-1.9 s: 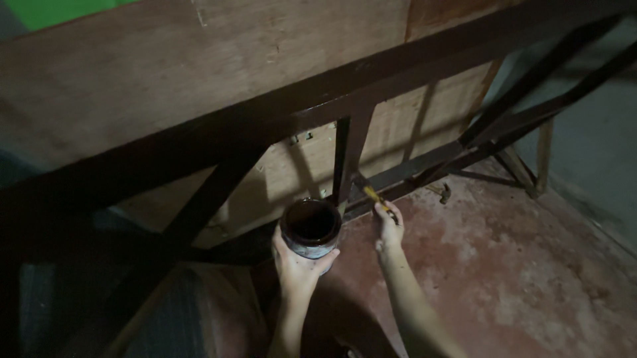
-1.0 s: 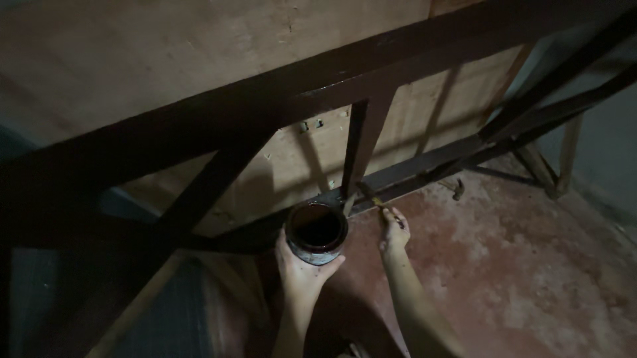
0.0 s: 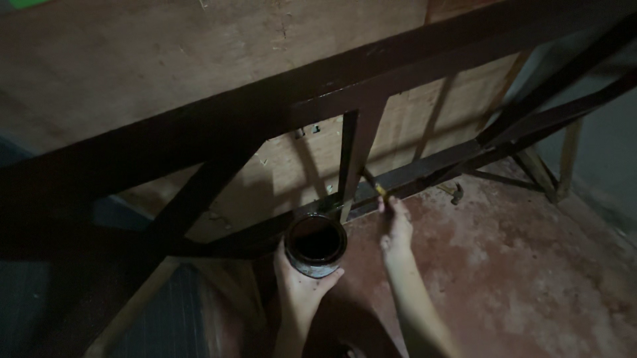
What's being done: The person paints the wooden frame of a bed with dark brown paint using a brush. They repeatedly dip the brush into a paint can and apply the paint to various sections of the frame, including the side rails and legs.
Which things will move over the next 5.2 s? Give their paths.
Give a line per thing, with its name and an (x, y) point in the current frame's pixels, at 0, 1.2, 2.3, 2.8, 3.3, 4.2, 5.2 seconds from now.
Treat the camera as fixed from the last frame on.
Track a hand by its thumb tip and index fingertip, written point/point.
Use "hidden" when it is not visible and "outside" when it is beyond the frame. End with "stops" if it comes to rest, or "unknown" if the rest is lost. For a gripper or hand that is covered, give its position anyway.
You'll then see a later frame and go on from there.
open can of dark brown paint: (316, 245) (314, 244) (316, 240) (323, 240) (322, 240) (338, 248) (371, 284)
yellow-handled paintbrush: (379, 190) (376, 210) (388, 206) (378, 208) (410, 156) (416, 200) (453, 258)
left hand: (341, 272)/(290, 235) (339, 271)/(283, 236) (339, 265)/(287, 231) (348, 266)/(293, 230) (348, 265)/(290, 229) (368, 274)/(301, 237) (391, 306)/(337, 276)
right hand: (393, 199)/(393, 199) (393, 219)/(396, 219) (393, 216)/(399, 215) (384, 215)/(387, 213) (419, 173)/(426, 175) (420, 217)/(427, 219) (480, 258)/(483, 250)

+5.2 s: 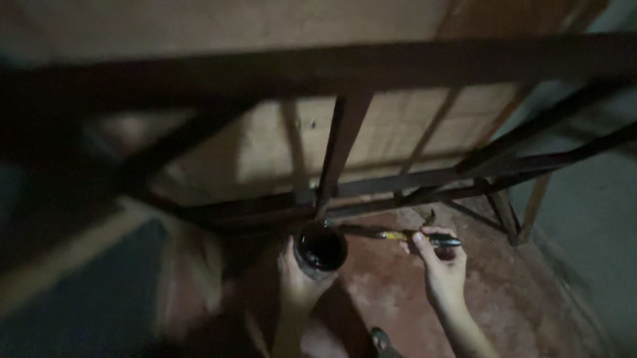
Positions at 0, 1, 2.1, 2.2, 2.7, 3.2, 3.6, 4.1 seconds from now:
open can of dark brown paint: (320, 251) (341, 245) (336, 235) (335, 236) (331, 237) (317, 233) (316, 236) (321, 236)
yellow-handled paintbrush: (396, 236) (353, 245) (355, 227) (356, 225) (357, 221) (346, 227) stops
left hand: (334, 275)/(290, 237) (352, 258)/(327, 241) (347, 246)/(321, 230) (346, 246)/(322, 230) (343, 248)/(315, 231) (330, 243)/(301, 231) (330, 245)/(302, 233) (334, 246)/(307, 231)
right hand: (419, 239)/(423, 233) (351, 249)/(350, 240) (356, 218)/(365, 222) (359, 216)/(367, 220) (362, 212)/(369, 216) (351, 224)/(354, 222) (352, 223)/(356, 222) (348, 216)/(354, 216)

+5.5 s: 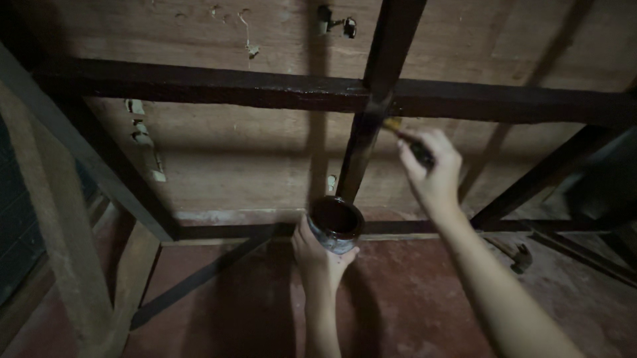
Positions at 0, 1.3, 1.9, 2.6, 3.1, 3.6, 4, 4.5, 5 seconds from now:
open can of dark brown paint: (333, 226) (314, 233) (316, 233) (315, 235) (327, 262) (352, 274) (358, 274) (355, 271) (351, 269)
yellow-handled paintbrush: (400, 131) (372, 186) (393, 163) (391, 175) (405, 235) (377, 270) (392, 258) (402, 252) (411, 245)
left hand: (356, 250)/(302, 214) (342, 257)/(280, 224) (341, 257)/(283, 225) (341, 261)/(284, 227) (348, 283)/(301, 245) (368, 302)/(334, 257) (373, 300)/(341, 256) (369, 296)/(337, 253) (367, 296)/(332, 251)
right hand: (403, 144)/(406, 134) (375, 200)/(372, 195) (395, 177)/(389, 175) (393, 192)/(388, 186) (419, 243)/(430, 230) (376, 279)/(380, 264) (392, 256)/(403, 247) (412, 236)/(424, 234) (425, 235)/(437, 237)

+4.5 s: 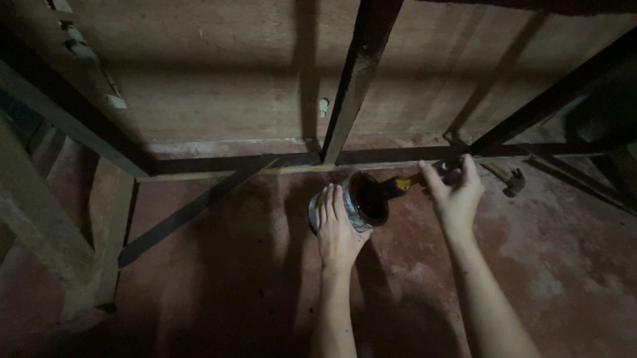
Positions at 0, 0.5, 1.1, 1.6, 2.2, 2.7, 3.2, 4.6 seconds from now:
open can of dark brown paint: (355, 203) (351, 201) (342, 194) (341, 193) (324, 183) (304, 188) (300, 188) (306, 189)
yellow-handled paintbrush: (410, 181) (421, 173) (422, 180) (401, 167) (394, 120) (364, 140) (400, 90) (388, 104)
left hand: (370, 227)/(336, 184) (368, 227)/(330, 182) (363, 219)/(318, 177) (363, 218)/(316, 177) (348, 204)/(297, 171) (333, 207)/(282, 178) (329, 209)/(277, 177) (331, 210)/(281, 181)
right hand: (424, 163)/(437, 161) (439, 162)/(452, 164) (446, 175)/(456, 165) (417, 146)/(434, 155) (402, 128)/(415, 129) (362, 150)/(370, 154) (396, 118)/(404, 115) (388, 126)/(389, 117)

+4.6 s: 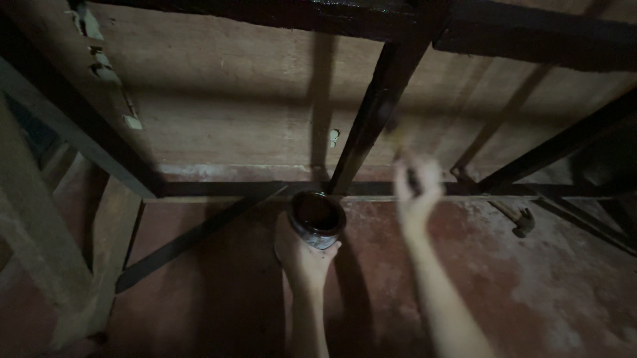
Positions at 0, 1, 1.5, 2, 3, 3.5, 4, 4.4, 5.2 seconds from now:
open can of dark brown paint: (317, 221) (317, 223) (316, 223) (317, 224) (348, 239) (346, 238) (343, 238) (340, 237) (325, 242)
yellow-handled paintbrush: (401, 141) (395, 158) (375, 179) (404, 132) (383, 236) (381, 227) (399, 217) (403, 213) (389, 238)
left hand: (341, 243)/(292, 212) (343, 246)/(290, 213) (340, 246)/(291, 214) (344, 247)/(298, 216) (369, 260)/(322, 226) (365, 259)/(321, 226) (360, 256)/(321, 226) (359, 257)/(314, 226) (351, 259)/(308, 234)
right hand: (401, 162)/(402, 154) (407, 162)/(405, 159) (379, 186)/(382, 184) (401, 159)/(403, 150) (382, 243)/(382, 229) (390, 222)/(396, 221) (410, 193)/(418, 197) (414, 200)/(419, 205) (410, 237)/(413, 233)

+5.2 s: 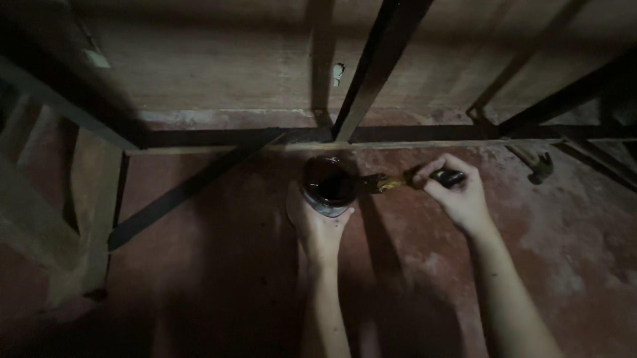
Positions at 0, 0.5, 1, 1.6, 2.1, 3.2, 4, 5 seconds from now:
open can of dark brown paint: (328, 186) (311, 193) (293, 199) (291, 201) (290, 200) (297, 205) hidden hidden
yellow-handled paintbrush: (400, 182) (382, 171) (370, 162) (358, 152) (363, 157) (356, 160) (358, 157) (415, 124)
left hand: (356, 205)/(309, 178) (351, 222)/(304, 198) (321, 215)/(269, 197) (319, 219)/(260, 203) (319, 218)/(274, 194) (325, 223)/(317, 217) unknown
right hand: (424, 180)/(429, 176) (397, 182)/(404, 180) (375, 170)/(380, 173) (362, 157)/(368, 160) (365, 167)/(371, 170) (362, 165)/(365, 163) (362, 165)/(366, 162) (412, 158)/(416, 161)

